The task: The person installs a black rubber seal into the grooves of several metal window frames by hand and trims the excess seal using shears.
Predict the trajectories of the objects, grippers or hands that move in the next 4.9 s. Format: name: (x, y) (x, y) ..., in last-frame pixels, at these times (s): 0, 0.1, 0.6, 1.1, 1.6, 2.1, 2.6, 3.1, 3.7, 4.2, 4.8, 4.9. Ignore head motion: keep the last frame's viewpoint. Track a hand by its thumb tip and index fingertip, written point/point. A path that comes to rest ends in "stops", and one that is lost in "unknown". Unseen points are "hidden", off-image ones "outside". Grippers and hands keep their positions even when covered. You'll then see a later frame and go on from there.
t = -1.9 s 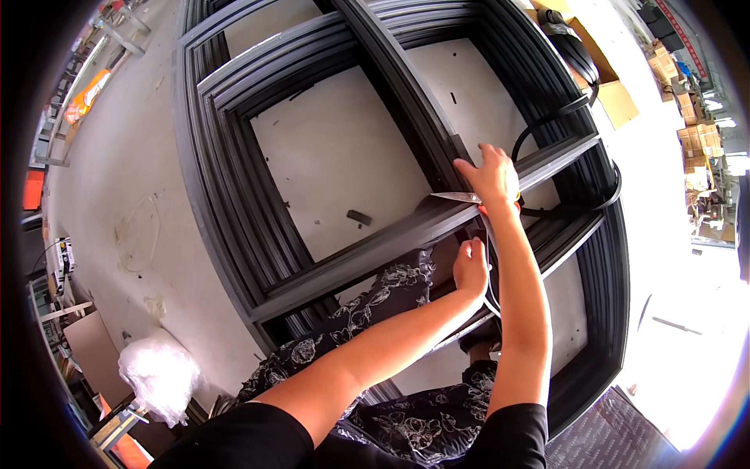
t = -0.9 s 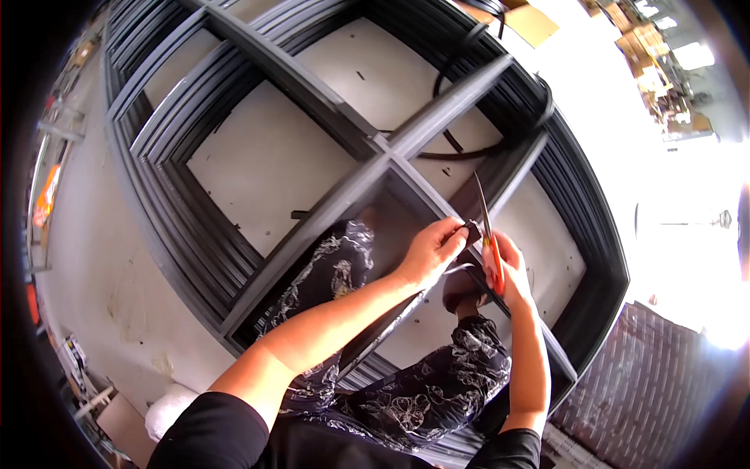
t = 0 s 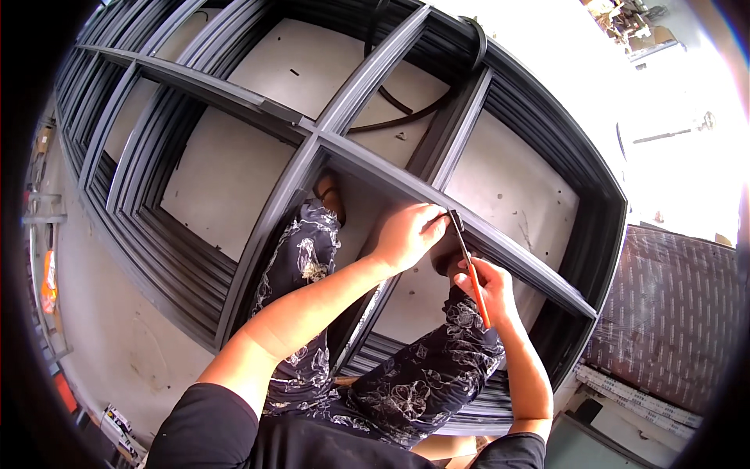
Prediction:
shears with red and yellow handles: (470, 267) (469, 268) (478, 272) (438, 239) (392, 290) (381, 304) (376, 307) (378, 310) (377, 309) (386, 304) stops
long black rubber seal strip: (452, 227) (452, 227) (409, 216) (393, 200) (403, 194) stops
left hand: (445, 221)/(442, 215) (444, 220)/(440, 217) (341, 151)/(346, 148) (351, 171)/(348, 173) (353, 152)/(351, 164) (352, 154)/(350, 164) (348, 154)/(347, 164) (347, 156)/(348, 166) (346, 156)/(348, 165) (343, 153)/(344, 162) stops
right hand: (452, 278)/(463, 264) (449, 278)/(463, 269) (462, 281)/(469, 272) (430, 249)/(445, 236) (383, 295)/(400, 295) (369, 311)/(382, 313) (365, 308)/(377, 318) (372, 304)/(386, 313) (372, 300)/(386, 307) (386, 292)/(386, 300) (378, 304)/(390, 303) (380, 305)/(389, 303)

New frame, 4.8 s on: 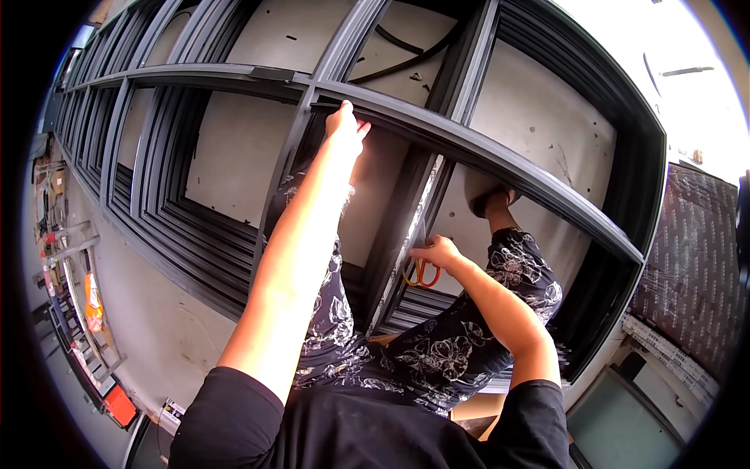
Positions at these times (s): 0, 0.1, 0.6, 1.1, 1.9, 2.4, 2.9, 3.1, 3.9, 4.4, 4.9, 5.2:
long black rubber seal strip: (422, 136) (422, 135) (423, 136) (424, 137) (406, 137) (411, 138) (402, 130) stops
left hand: (345, 100)/(352, 108) (345, 99)/(353, 108) (344, 101)/(351, 109) (350, 102)/(358, 111) (357, 118)/(366, 120) (363, 110)/(364, 118) (346, 105)/(361, 112) (346, 107)/(360, 110) (336, 102)/(339, 79) (338, 94)/(345, 82) stops
right hand: (412, 254)/(425, 251) (414, 255)/(424, 251) (422, 252)/(427, 238) (435, 236)/(443, 232) (417, 147)/(419, 147) (422, 147)/(423, 149) (408, 138)/(410, 122) (383, 121)/(391, 92) (366, 114)/(382, 100) (362, 115)/(379, 99) (365, 114)/(380, 99) (387, 154)/(393, 141)

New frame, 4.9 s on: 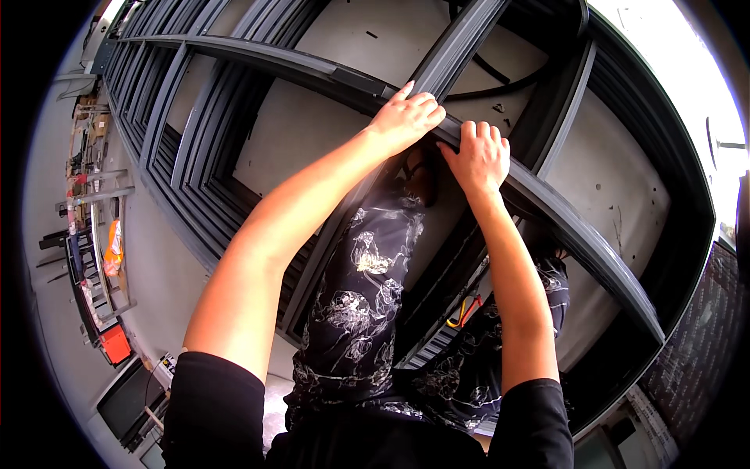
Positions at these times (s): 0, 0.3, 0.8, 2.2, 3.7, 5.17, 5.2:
long black rubber seal strip: (483, 176) (481, 172) (495, 182) (497, 183) (511, 193) (519, 215) (519, 212)
left hand: (428, 121)/(437, 109) (426, 118)/(433, 109) (429, 135)/(446, 111) (470, 166)/(483, 139) (498, 179)/(513, 163) (521, 201)/(533, 184) (523, 203)/(534, 184)
right hand: (450, 148)/(469, 136) (467, 201)/(476, 189) (507, 193)/(495, 199) (506, 189)/(502, 187) (518, 198)/(509, 195) (500, 221)/(499, 222) (499, 222)/(497, 222)

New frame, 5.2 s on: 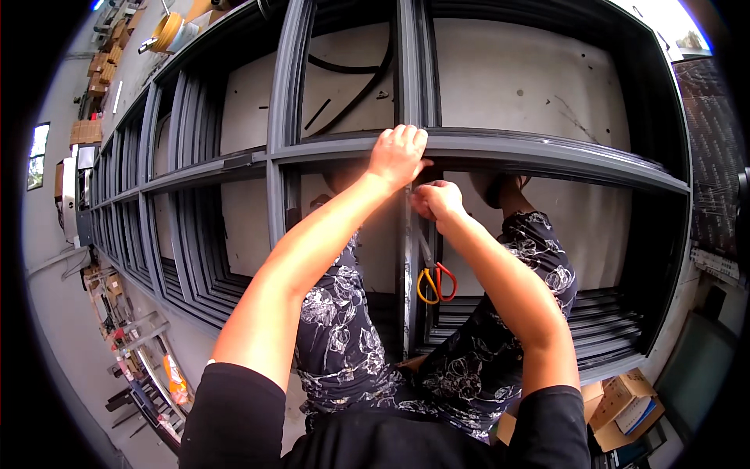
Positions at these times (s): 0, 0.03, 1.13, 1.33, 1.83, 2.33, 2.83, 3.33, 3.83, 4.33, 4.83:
long black rubber seal strip: (432, 169) (431, 166) (418, 164) (420, 159) (425, 162) (427, 162) (429, 162) (436, 162) (416, 156) stops
left hand: (423, 156)/(419, 135) (425, 157)/(419, 134) (382, 160)/(382, 132) (400, 167)/(401, 127) (423, 150)/(427, 125) (418, 144)/(422, 129) (418, 158)/(424, 129) (416, 162)/(423, 129) (408, 155)/(412, 134) (287, 203)/(271, 189) (305, 145)/(306, 137)
right hand: (418, 185)/(418, 186) (417, 187)/(417, 188) (403, 188)/(402, 185) (459, 145)/(457, 117) (442, 159)/(435, 127) (447, 147)/(442, 125) (502, 155)/(498, 128) (499, 163)/(501, 132) (498, 149)/(501, 130) (406, 280)/(406, 254) (397, 256)/(402, 239)

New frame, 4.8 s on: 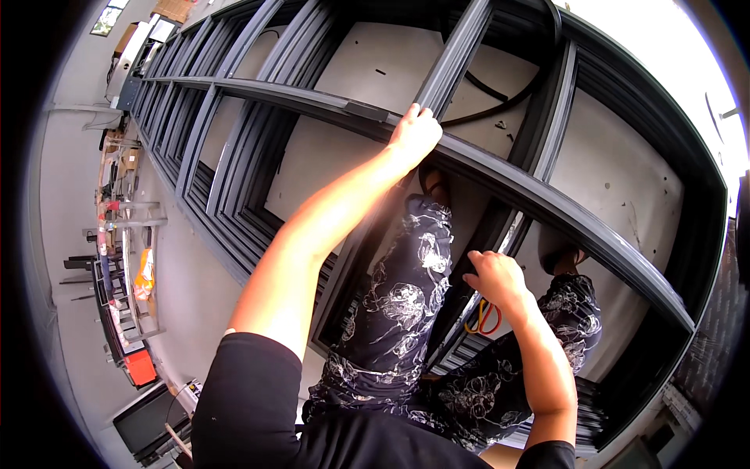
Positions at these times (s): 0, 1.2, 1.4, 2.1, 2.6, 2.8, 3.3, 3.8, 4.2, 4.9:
short black rubber seal piece: (367, 111) (367, 111) (365, 108) (387, 151) (409, 155) (408, 158) (408, 166) stops
left hand: (425, 135)/(428, 128) (459, 161)/(462, 140) (380, 120)/(381, 104) (389, 161)/(378, 155) (406, 163)/(396, 161) (402, 165)/(391, 164) (406, 164)/(391, 160) (406, 158)/(383, 141) (405, 157)/(384, 142) (411, 153)/(387, 147)
right hand: (469, 279)/(479, 266) (469, 279)/(481, 265) (477, 283)/(483, 262) (466, 258)/(474, 248) (458, 215)/(460, 208) (421, 196)/(423, 193) (392, 181)/(399, 184) (392, 179)/(400, 182) (396, 181)/(402, 182) (397, 177)/(408, 179)

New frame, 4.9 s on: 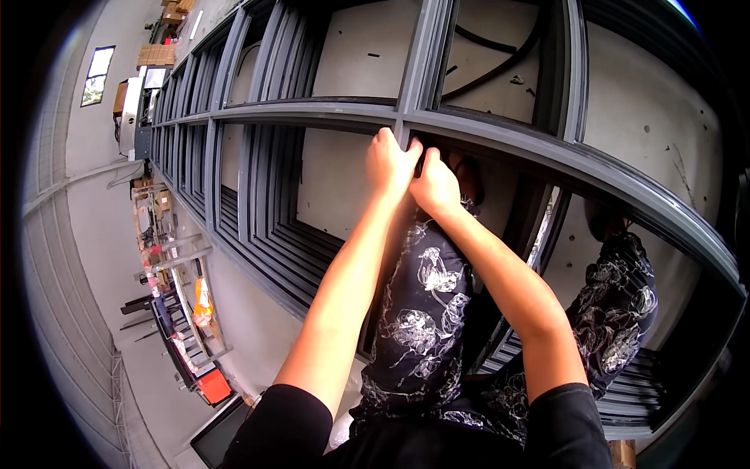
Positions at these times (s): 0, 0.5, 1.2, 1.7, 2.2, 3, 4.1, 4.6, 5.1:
short black rubber seal piece: (420, 162) (420, 161) (421, 158) (425, 174) (422, 177) (414, 171) (414, 185) stops
left hand: (417, 142)/(391, 140) (419, 146)/(392, 140) (422, 139)/(396, 139) (416, 151)/(390, 141) (414, 168)/(383, 150) (406, 210)/(381, 199) (407, 195)/(386, 189) (404, 199)/(394, 173) (404, 199)/(397, 178)
right hand: (408, 171)/(422, 170) (415, 179)/(415, 180) (415, 172)/(420, 175) (432, 178)/(431, 177) (430, 176)/(427, 178) (439, 153)/(438, 157) (418, 186)/(422, 188) (415, 188)/(421, 192) (412, 194)/(419, 194)

